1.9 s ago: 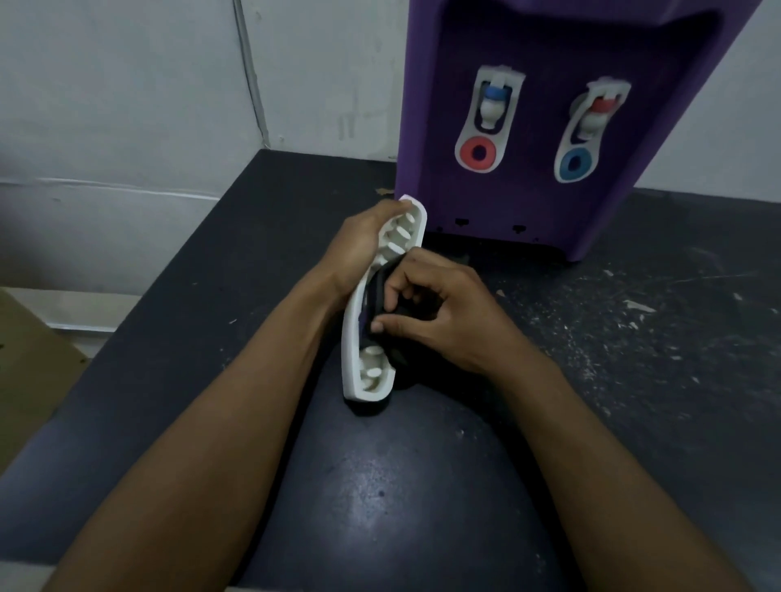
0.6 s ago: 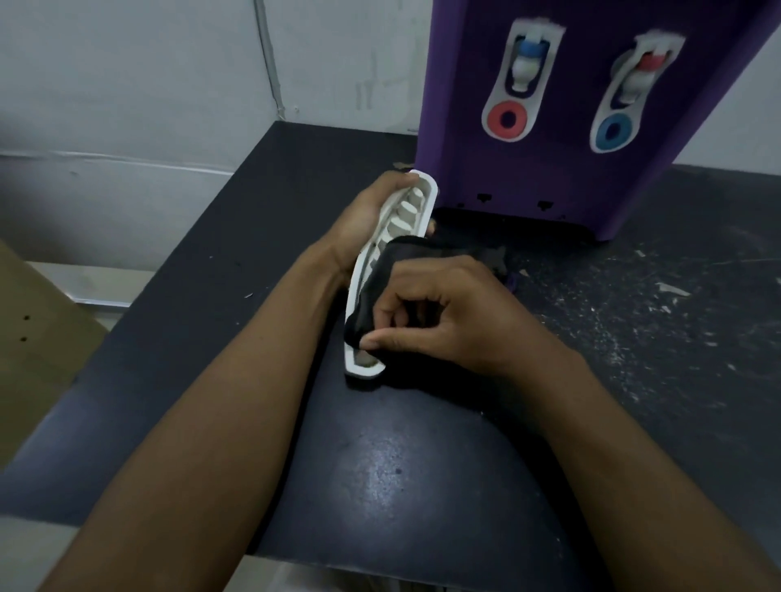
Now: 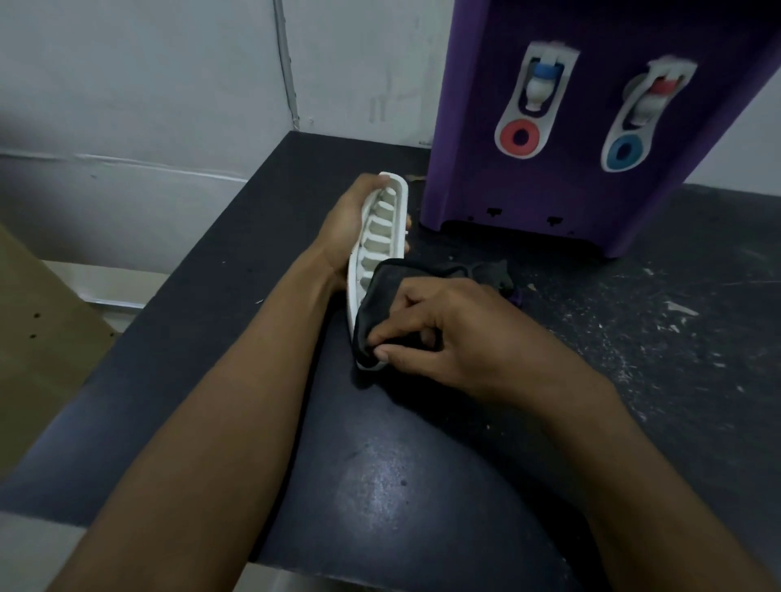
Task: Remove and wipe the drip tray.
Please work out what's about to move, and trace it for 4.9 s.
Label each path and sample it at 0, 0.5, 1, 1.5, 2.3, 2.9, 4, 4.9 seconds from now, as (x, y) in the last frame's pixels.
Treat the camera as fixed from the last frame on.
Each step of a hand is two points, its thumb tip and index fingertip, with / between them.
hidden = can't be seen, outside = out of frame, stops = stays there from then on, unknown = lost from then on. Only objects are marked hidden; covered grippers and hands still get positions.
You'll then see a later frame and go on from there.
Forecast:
white plastic drip tray: (376, 269) (384, 255) (394, 265) (398, 258) (417, 248) (425, 295) (411, 270) (404, 265)
purple and black towel: (409, 299) (414, 298) (415, 306) (425, 298) (443, 300) (467, 259) (427, 329) (437, 382)
left hand: (393, 182)/(404, 213) (392, 162)/(415, 197) (403, 166)/(432, 208) (396, 155)/(442, 180) (409, 160)/(451, 177) (448, 186)/(483, 209) (419, 171)/(458, 164) (406, 166)/(442, 160)
right hand: (378, 356)/(364, 339) (385, 345)/(401, 330) (385, 352)/(391, 330) (399, 273)/(416, 226) (407, 315)/(442, 237) (471, 184)/(470, 152) (400, 309)/(380, 301) (398, 395)/(393, 384)

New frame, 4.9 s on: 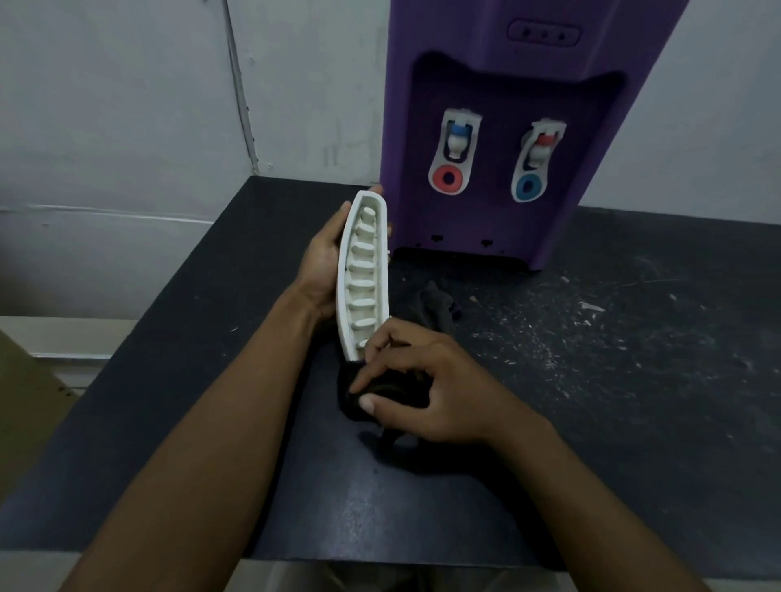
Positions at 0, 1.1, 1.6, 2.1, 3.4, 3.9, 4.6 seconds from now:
white plastic drip tray: (364, 287) (508, 267) (503, 270) (494, 277) (498, 280) (492, 285) (491, 287)
purple and black towel: (397, 378) (435, 361) (452, 344) (453, 292) (479, 268) (473, 249) (466, 251)
left hand: (358, 205)/(388, 199) (464, 383)/(465, 340) (471, 288)/(464, 296) (504, 261)/(501, 208) (531, 213)/(498, 178) (532, 180)/(500, 190) (523, 173)/(493, 211)
right hand: (365, 393)/(360, 384) (530, 240)/(474, 255) (520, 239)/(466, 265) (518, 249)/(466, 254) (513, 254)/(468, 248) (505, 250)/(462, 252) (506, 251)/(463, 250)

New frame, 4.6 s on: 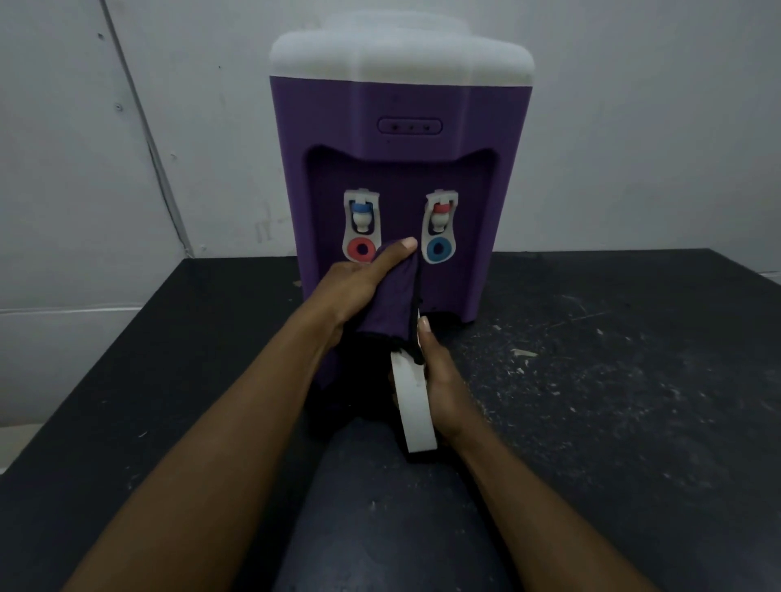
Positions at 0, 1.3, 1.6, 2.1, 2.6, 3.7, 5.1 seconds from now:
white plastic drip tray: (408, 354) (446, 333) (442, 326) (435, 328) (428, 322) (406, 352) (411, 319)
purple and black towel: (381, 320) (414, 402) (415, 392) (402, 421) (401, 383) (387, 320) (386, 338)
left hand: (417, 243)/(404, 277) (469, 366)/(418, 334) (462, 342)/(407, 316) (451, 405)/(406, 333) (446, 333)/(393, 298) (427, 233)/(414, 270) (421, 261)/(404, 251)
right hand: (416, 317)/(376, 320) (461, 305)/(423, 327) (452, 310)/(419, 329) (450, 307)/(416, 327) (441, 310)/(405, 323) (417, 318)/(386, 339) (396, 343)/(409, 327)

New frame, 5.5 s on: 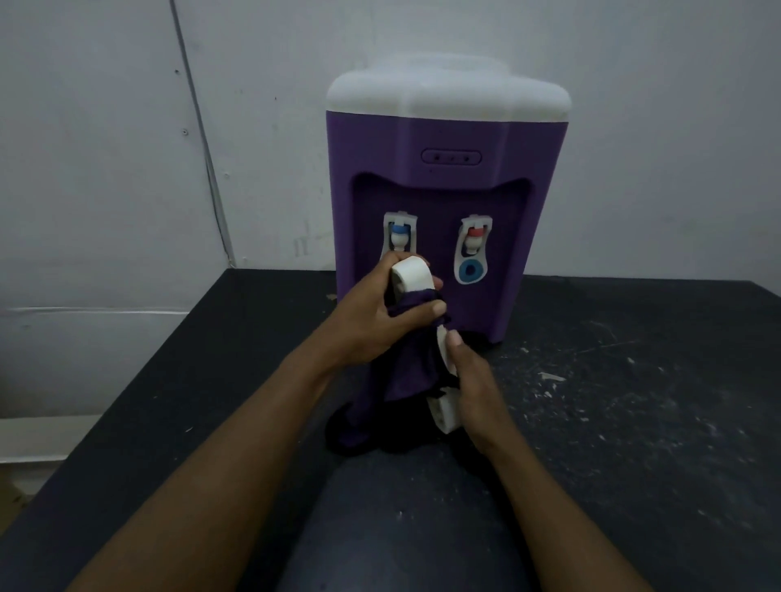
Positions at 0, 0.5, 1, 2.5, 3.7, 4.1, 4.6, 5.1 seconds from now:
white plastic drip tray: (430, 342) (430, 360) (447, 340) (449, 353) (453, 349) (464, 347) (467, 347) (477, 351)
purple and black towel: (397, 366) (407, 367) (428, 391) (418, 387) (416, 434) (411, 434) (427, 442) (428, 457)
left hand: (439, 305)/(423, 271) (418, 275)/(414, 247) (448, 342)/(432, 296) (460, 336)/(436, 348) (451, 412)/(443, 400) (432, 399)/(432, 402) (460, 428)/(436, 408) (463, 444)/(438, 407)
right hand: (447, 331)/(420, 323) (440, 336)/(415, 329) (458, 326)/(437, 313) (444, 338)/(420, 337) (454, 334)/(434, 335) (463, 330)/(442, 329) (469, 333)/(446, 338) (485, 333)/(454, 331)

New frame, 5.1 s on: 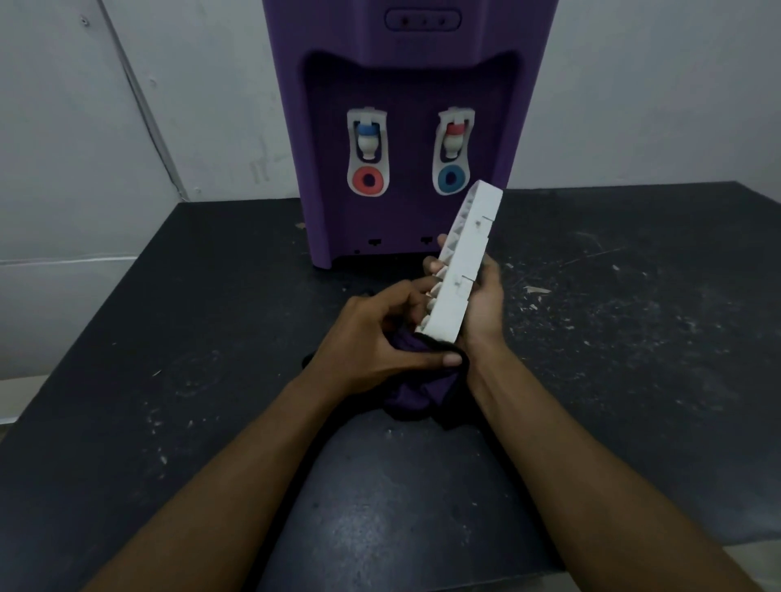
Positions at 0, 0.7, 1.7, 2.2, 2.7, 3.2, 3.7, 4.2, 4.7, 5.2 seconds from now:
white plastic drip tray: (461, 266) (462, 249) (441, 267) (425, 284) (414, 266) (391, 272) (393, 288) (438, 260) (444, 266) (403, 283)
purple and black towel: (415, 376) (403, 344) (402, 359) (404, 351) (407, 357) (389, 322) (365, 259) (404, 354) (406, 371) (396, 277)
left hand: (450, 361)/(423, 326) (413, 283)/(399, 292) (442, 338)/(425, 272) (432, 313)/(407, 278) (441, 317)/(397, 272) (415, 258)/(380, 274) (386, 172)/(379, 199) (443, 318)/(391, 326) (444, 336)/(389, 336) (401, 196)/(369, 245)
right hand: (470, 247)/(436, 247) (436, 244)/(417, 266) (446, 251)/(405, 246) (427, 259)/(386, 261) (424, 260)/(393, 276) (401, 266)/(385, 275) (407, 291)/(393, 290) (453, 240)/(415, 262) (457, 237)/(419, 265) (419, 313)/(408, 304)

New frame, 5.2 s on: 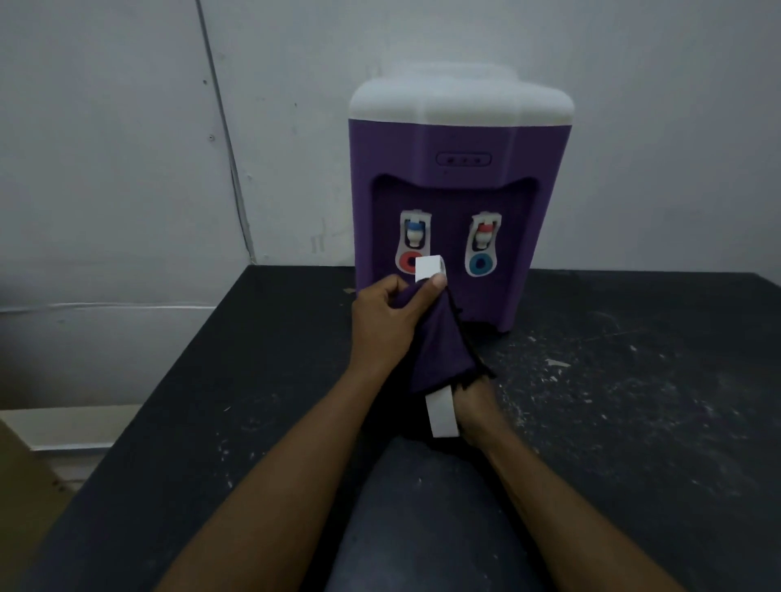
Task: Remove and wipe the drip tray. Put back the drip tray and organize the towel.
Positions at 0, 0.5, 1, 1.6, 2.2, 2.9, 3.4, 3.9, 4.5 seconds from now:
white plastic drip tray: (436, 348) (424, 361) (425, 350) (437, 347) (440, 323) (433, 323) stops
purple and black towel: (433, 344) (396, 342) (389, 362) (376, 373) (372, 390) (372, 390) (372, 390) (372, 395) (392, 349)
left hand: (441, 281)/(412, 317) (405, 258)/(409, 296) (402, 294)/(381, 328) (357, 316)/(363, 332) (369, 328)/(356, 291) (377, 325)/(359, 285) (376, 328)/(364, 287) (401, 362)/(385, 362) (382, 254)/(385, 272)
right hand: (449, 376)/(439, 367) (414, 361)/(411, 328) (411, 389)/(404, 317) (430, 368)/(418, 321) (441, 343)/(432, 303) (434, 340)/(422, 306) (430, 339)/(423, 306) (399, 375)/(393, 358) (404, 295)/(407, 275)

